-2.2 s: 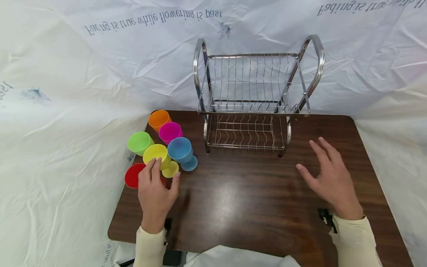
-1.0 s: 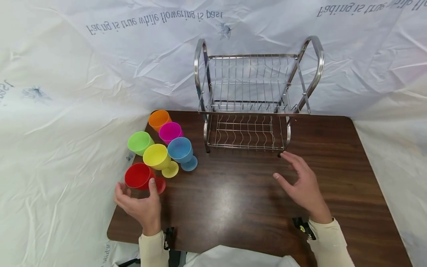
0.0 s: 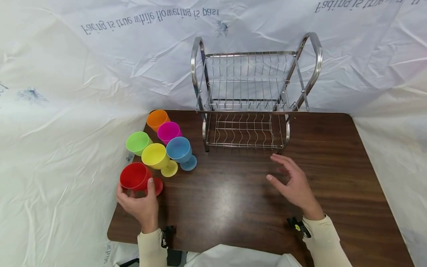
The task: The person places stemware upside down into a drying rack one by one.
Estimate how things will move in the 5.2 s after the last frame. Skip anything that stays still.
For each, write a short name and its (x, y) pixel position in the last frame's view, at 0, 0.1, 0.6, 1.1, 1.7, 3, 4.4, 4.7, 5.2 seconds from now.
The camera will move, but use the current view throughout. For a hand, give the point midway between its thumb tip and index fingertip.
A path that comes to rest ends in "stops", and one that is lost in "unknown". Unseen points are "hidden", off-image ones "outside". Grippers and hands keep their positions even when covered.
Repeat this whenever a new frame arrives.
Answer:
red plastic goblet: (139, 179) (138, 180) (154, 183) (190, 176) (224, 175) (236, 172) (234, 164) stops
left hand: (134, 180) (133, 180) (153, 181) (190, 175) (230, 177) (236, 178) (228, 164) (227, 162) (225, 160)
right hand: (272, 168) (272, 168) (271, 170) (266, 172) (248, 176) (255, 173) (258, 163) stops

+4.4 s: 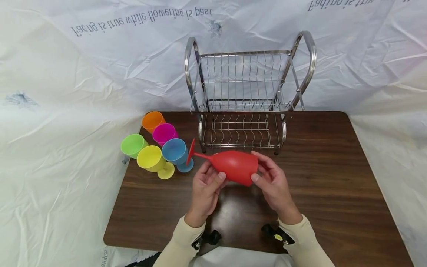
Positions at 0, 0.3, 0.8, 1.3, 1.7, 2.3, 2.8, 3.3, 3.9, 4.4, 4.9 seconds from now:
red plastic goblet: (230, 165) (229, 165) (228, 163) (221, 142) (236, 106) (260, 60) (277, 67) (277, 79) stops
left hand: (224, 165) (222, 164) (220, 161) (217, 141) (234, 103) (261, 55) (280, 62) (283, 75) (281, 74) (262, 71) (214, 112)
right hand: (254, 164) (252, 164) (253, 165) (272, 148) (287, 136) (288, 132) stops

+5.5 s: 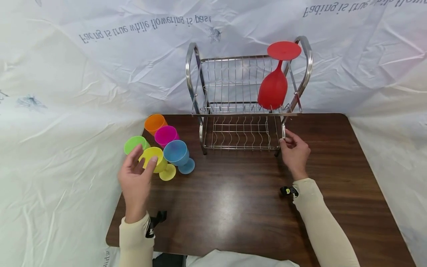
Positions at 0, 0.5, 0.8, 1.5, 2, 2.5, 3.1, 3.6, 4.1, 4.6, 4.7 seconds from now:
yellow plastic goblet: (156, 162) (156, 162) (152, 161) (153, 160) (145, 160) (168, 158) (213, 161) (235, 164) (240, 165) (238, 159) (236, 158)
left hand: (147, 151) (145, 166) (150, 165) (150, 165) (142, 168) (165, 169) (211, 164) (238, 168) (245, 170) (242, 166) (235, 165)
right hand: (287, 133) (287, 134) (287, 134) (287, 134) (287, 134) (288, 134) (277, 145) (257, 163) (251, 168) (254, 163) (254, 162)

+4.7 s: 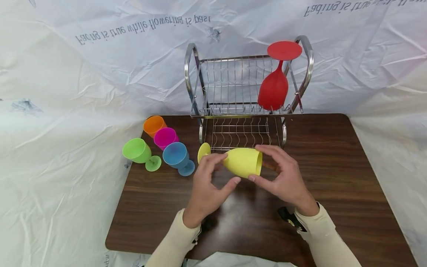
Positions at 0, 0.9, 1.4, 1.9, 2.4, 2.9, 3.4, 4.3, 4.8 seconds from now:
yellow plastic goblet: (237, 162) (233, 162) (233, 160) (225, 137) (226, 91) (239, 73) (245, 84) stops
left hand: (236, 168) (227, 162) (227, 157) (219, 134) (224, 86) (241, 66) (248, 78) (244, 76) (213, 86)
right hand: (255, 164) (255, 164) (256, 160) (271, 150) (283, 143) (287, 137) stops

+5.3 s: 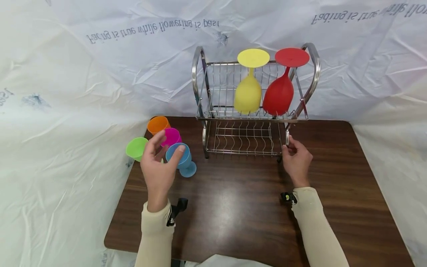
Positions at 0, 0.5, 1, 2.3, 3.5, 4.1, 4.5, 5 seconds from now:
blue plastic goblet: (181, 158) (181, 158) (179, 157) (203, 162) (241, 164) (247, 165) (245, 161) (241, 152)
left hand: (174, 139) (171, 163) (178, 162) (197, 166) (242, 164) (249, 167) (248, 163) (227, 159)
right hand: (291, 141) (290, 141) (291, 141) (295, 143) (257, 165) (256, 166) (259, 163) (263, 155)

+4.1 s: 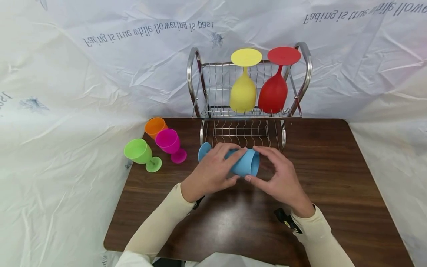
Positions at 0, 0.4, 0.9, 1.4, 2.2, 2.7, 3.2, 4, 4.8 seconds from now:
blue plastic goblet: (241, 162) (240, 158) (236, 150) (229, 155) (230, 150) (210, 123) (207, 83) (216, 89) (216, 90)
left hand: (245, 165) (244, 161) (223, 157) (220, 151) (220, 146) (203, 119) (205, 76) (217, 81) (211, 78)
right hand: (251, 164) (255, 161) (259, 153) (253, 157) (254, 154) (267, 147) (287, 143) stops

